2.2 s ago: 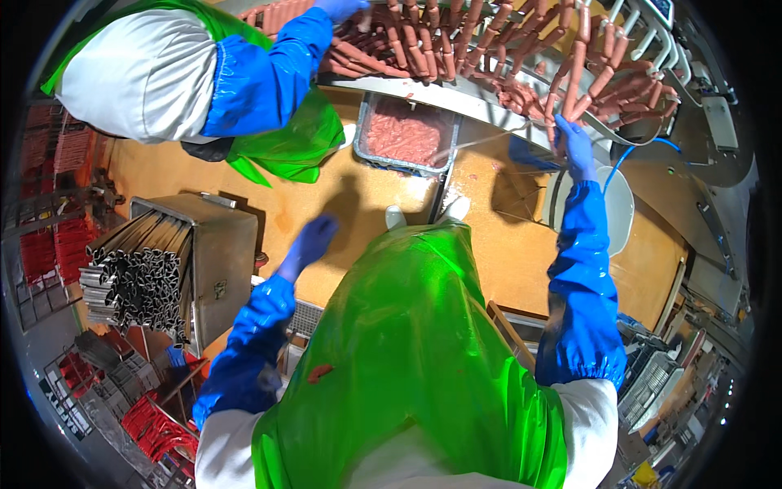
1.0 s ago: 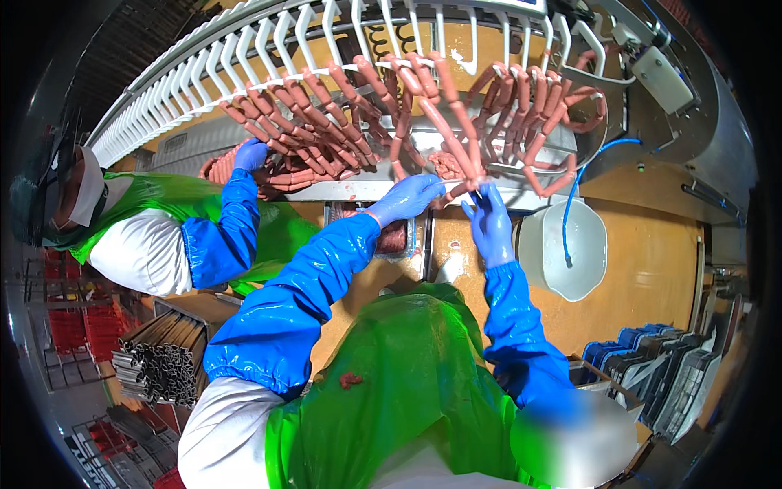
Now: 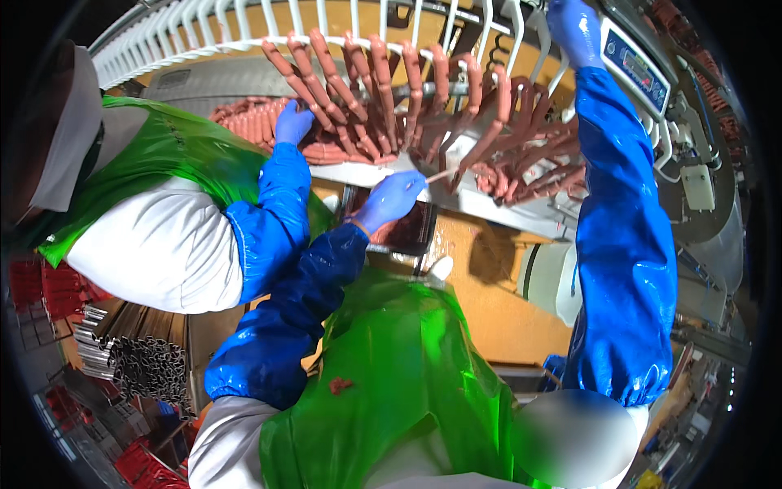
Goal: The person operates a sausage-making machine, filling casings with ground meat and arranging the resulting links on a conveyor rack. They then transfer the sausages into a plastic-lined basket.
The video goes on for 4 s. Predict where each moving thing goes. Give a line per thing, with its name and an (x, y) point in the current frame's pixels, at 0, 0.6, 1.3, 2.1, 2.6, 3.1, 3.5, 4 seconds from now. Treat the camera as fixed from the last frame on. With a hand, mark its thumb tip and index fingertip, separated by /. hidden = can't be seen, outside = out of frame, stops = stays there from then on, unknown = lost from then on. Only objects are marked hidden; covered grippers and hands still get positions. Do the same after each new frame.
metal scissors: (499, 120) (446, 219) (411, 195) hidden hidden hidden hidden hidden
string of sausage links: (470, 134) (470, 139) (443, 138) (522, 150) stops
strip of sausage casing: (437, 176) (419, 175) (382, 181) (419, 216) (520, 197) (539, 337) outside outside
left hand: (422, 186)/(422, 186) (404, 184)/(404, 185) (376, 192)/(375, 191) (404, 224)/(406, 223) (515, 188)/(513, 181) (432, 91)/(439, 85) (407, 97)/(398, 91) (375, 89)/(367, 99)
right hand: (564, 0)/(558, 1) (462, 231)/(443, 237) (429, 207)/(419, 210) unknown

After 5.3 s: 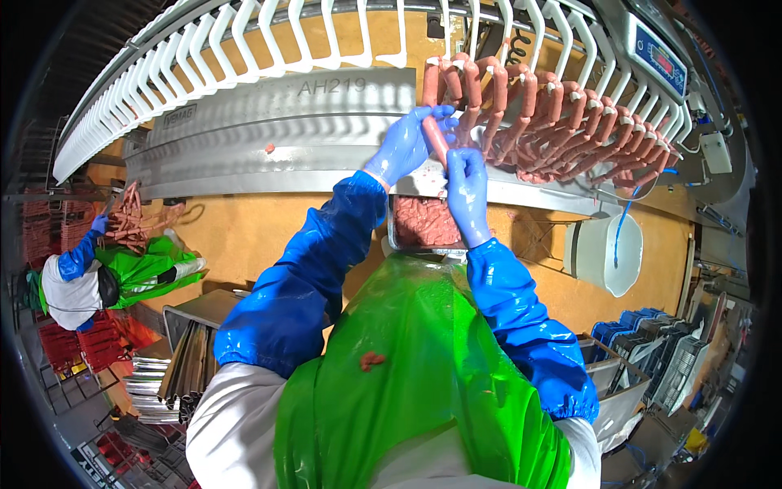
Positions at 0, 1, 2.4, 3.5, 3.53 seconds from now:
string of sausage links: (458, 122) (460, 146) (422, 113) (407, 124) (413, 123)
left hand: (433, 108)/(444, 111) (412, 165)/(415, 160) (394, 183)/(393, 198) (401, 155)/(401, 152) (401, 155)/(400, 153)
right hand: (451, 153)/(448, 159) (455, 194)/(470, 196) (385, 142)/(390, 138) (422, 144)/(413, 154) (424, 143)/(416, 149)

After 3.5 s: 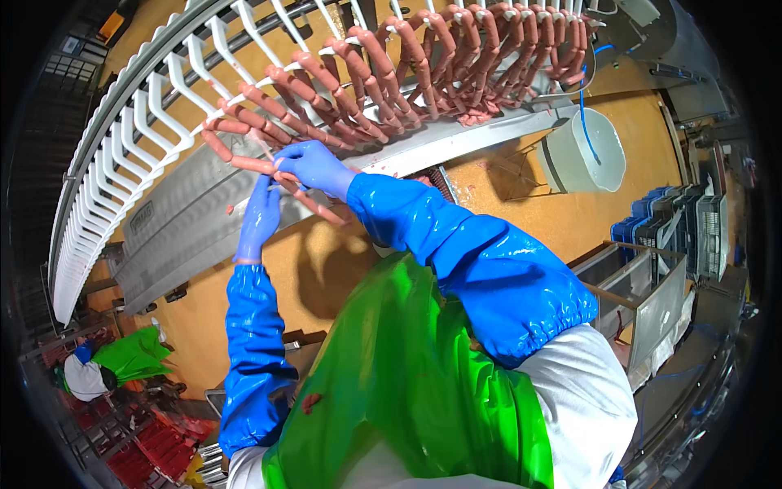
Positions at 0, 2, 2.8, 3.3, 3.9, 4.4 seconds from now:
string of sausage links: (266, 153) (394, 93) stops
clump of ground meat: (477, 115) (477, 115) (397, 140) (371, 196) hidden hidden
left hand: (275, 186)/(278, 183) (421, 146)/(415, 135) (365, 116)/(373, 110) (357, 196)/(364, 191) (375, 238)/(377, 235) (381, 236)/(384, 234)
right hand: (278, 169)/(278, 177) (489, 87)/(490, 79) (394, 117)/(393, 110) (419, 139)/(418, 136) (370, 156)/(372, 153) (410, 162)/(408, 163)

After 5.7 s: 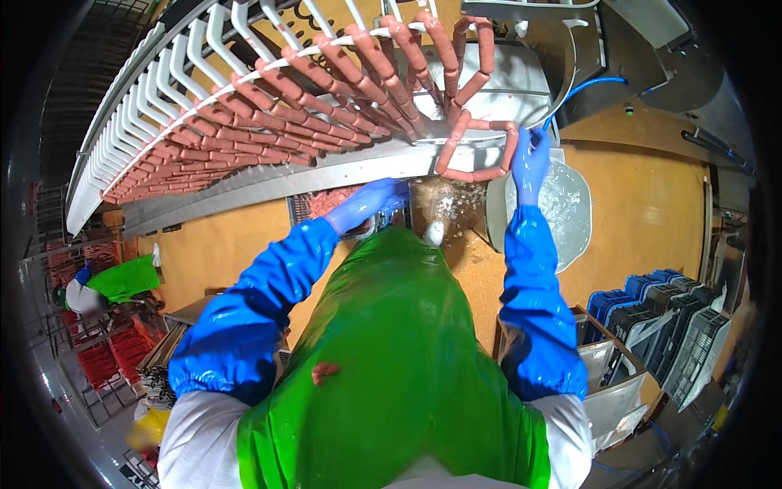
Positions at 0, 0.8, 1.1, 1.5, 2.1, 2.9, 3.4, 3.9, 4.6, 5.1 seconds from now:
string of sausage links: (305, 122) (305, 122) (305, 122) (305, 122) (305, 122) (305, 122) (305, 122) (329, 112) (342, 134) (314, 126)
second string of sausage links: (479, 144) (484, 130) (491, 82) outside (568, 93) (524, 107) (490, 72) (485, 105) (392, 114) (380, 117)
left hand: (404, 184)/(416, 189) (481, 118)/(477, 113) (487, 81)/(485, 79) (463, 4)/(459, 12) (587, 145)/(591, 140) (517, 128)/(526, 135) (510, 110)/(524, 124) (424, 98)/(387, 82) (381, 195)/(387, 174) (327, 206)/(334, 196)
right hand: (529, 134)/(531, 134) (515, 136)/(537, 121) (495, 95)/(494, 89) outside (594, 168)/(576, 155) (522, 186)/(525, 180) (497, 190)/(506, 181) (477, 179)/(480, 198) (382, 200)/(381, 185) (337, 195)/(341, 184)

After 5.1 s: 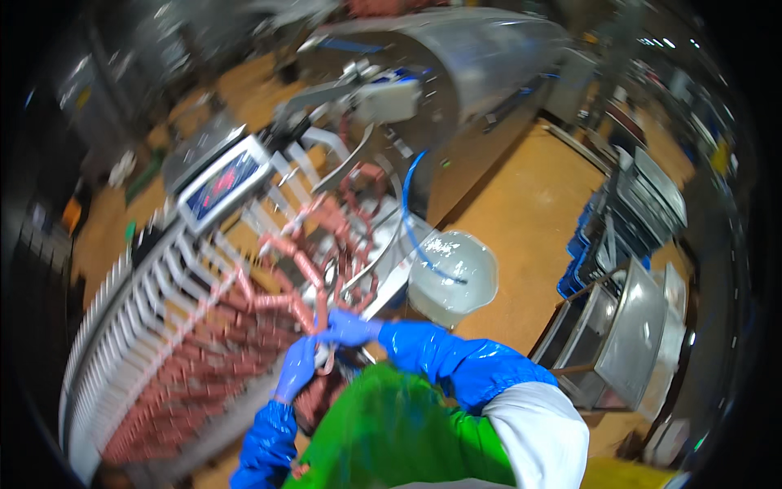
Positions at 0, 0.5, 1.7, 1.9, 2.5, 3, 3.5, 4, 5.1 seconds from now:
string of sausage links: (279, 306) (247, 310) (251, 315) (262, 324) (249, 353) (242, 357) (235, 360) (223, 369) (235, 369)
second string of sausage links: (315, 279) (340, 259) (286, 295) (302, 301) (301, 313) (290, 318) (287, 320) (275, 325) (261, 341)
left hand: (318, 347)/(318, 342) (286, 313)/(295, 308) (298, 357)/(284, 343) (306, 363)/(278, 346) (294, 374)/(291, 358) (289, 378)/(292, 378) (277, 371)/(288, 371) (264, 372)/(270, 374) (341, 487)/(341, 486)
right hand: (320, 341)/(317, 336) (322, 306)/(323, 307) (302, 357)/(291, 342) (305, 363)/(298, 346) (292, 375)/(287, 361) (281, 378)/(280, 376) (277, 374)/(282, 376) (274, 362)/(267, 353) (275, 384)/(277, 377)

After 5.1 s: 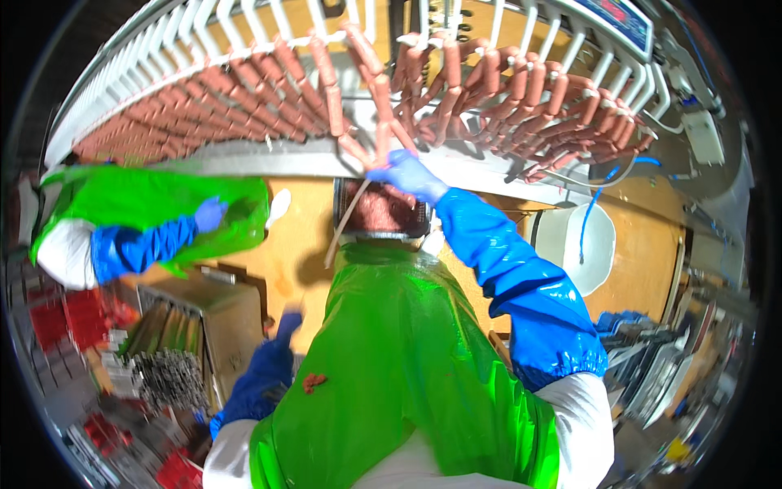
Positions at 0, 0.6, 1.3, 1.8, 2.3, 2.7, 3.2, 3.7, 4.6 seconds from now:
string of sausage links: (340, 128) (300, 116) (304, 91) (238, 101) (124, 134) (124, 134) hidden hidden hidden
second string of sausage links: (384, 116) (383, 122) (413, 90) (372, 73) (429, 85) (429, 85) (429, 85) (339, 82) (285, 115)
long sausage piece: hidden hidden hidden hidden (313, 67) (328, 115) (308, 111) hidden hidden
short sausage piece: hidden hidden hidden hidden hidden hidden hidden (286, 125) (286, 205)
left hand: (304, 305)/(305, 303) (328, 198)/(343, 186) (346, 197)/(336, 191) (281, 176)/(284, 184) (276, 46)/(346, 25) (283, 51)/(293, 56) (273, 79)/(282, 70) (317, 146)/(318, 140) (279, 149)/(283, 158)
right hand: (369, 180)/(373, 173) (348, 177)/(355, 167) (351, 165)/(356, 158) (308, 99)/(324, 76) (360, 89)/(339, 139) (371, 165)/(362, 176) (323, 113)/(306, 131) (282, 127)/(308, 137) (261, 133)/(277, 129)

